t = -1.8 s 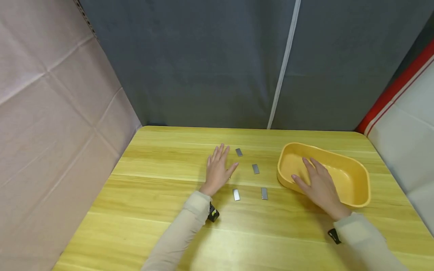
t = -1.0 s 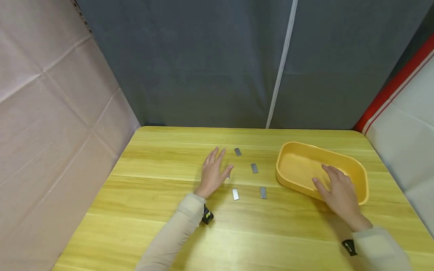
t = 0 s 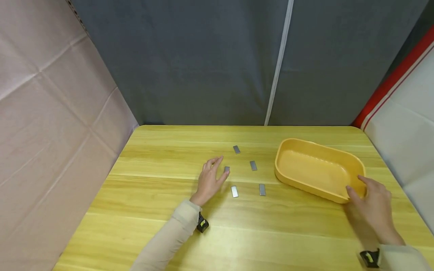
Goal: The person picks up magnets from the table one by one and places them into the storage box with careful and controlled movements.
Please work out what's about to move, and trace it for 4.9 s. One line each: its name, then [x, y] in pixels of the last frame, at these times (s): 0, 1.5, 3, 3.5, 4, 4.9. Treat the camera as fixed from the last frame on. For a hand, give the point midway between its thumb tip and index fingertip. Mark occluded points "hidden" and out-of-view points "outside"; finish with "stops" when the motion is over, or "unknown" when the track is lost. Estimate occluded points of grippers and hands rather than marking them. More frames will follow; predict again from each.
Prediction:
left hand: [225, 165] [230, 172] [230, 176] [231, 180] [233, 186] [235, 189]
right hand: [357, 183] [367, 190] stops

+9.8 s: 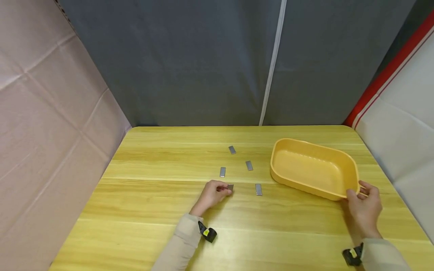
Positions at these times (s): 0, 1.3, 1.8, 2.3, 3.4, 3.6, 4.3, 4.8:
small silver rectangular magnet: [231, 188] [243, 183] [255, 183] [262, 178] [293, 175] [299, 175] [313, 175] [325, 174]
left hand: [231, 193] [243, 185] [255, 186] [263, 179] [295, 176] [301, 177] [316, 177] [326, 177]

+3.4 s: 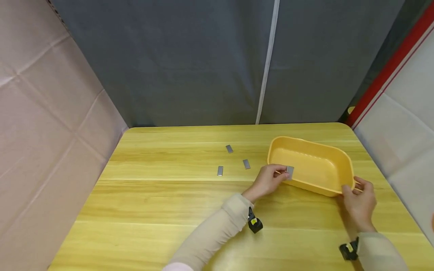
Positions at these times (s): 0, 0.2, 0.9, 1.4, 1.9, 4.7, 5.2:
small silver rectangular magnet: [290, 172] [296, 172] [309, 172] [321, 171] [326, 172] [315, 181] [315, 181]
left hand: [291, 173] [297, 174] [312, 174] [322, 173] [325, 177] unknown

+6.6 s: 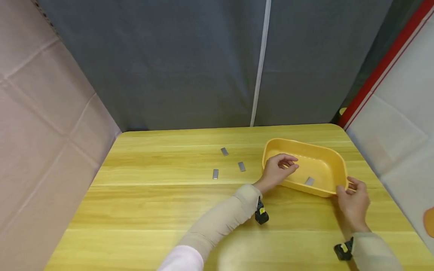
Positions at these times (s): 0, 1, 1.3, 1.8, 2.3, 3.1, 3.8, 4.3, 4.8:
left hand: [300, 164] [276, 165] [273, 167] [265, 174] [261, 179] [256, 186] [256, 188] stops

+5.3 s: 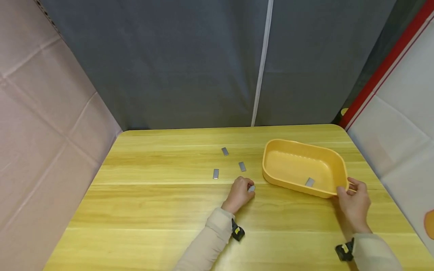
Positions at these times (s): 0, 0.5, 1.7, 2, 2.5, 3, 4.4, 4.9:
small silver rectangular magnet: [252, 189] [251, 189] [253, 190] [254, 189] [254, 187] [256, 181] [277, 167] [283, 162]
left hand: [253, 190] [253, 190] [254, 192] [256, 193] [256, 190] [258, 184] [278, 168] [285, 165]

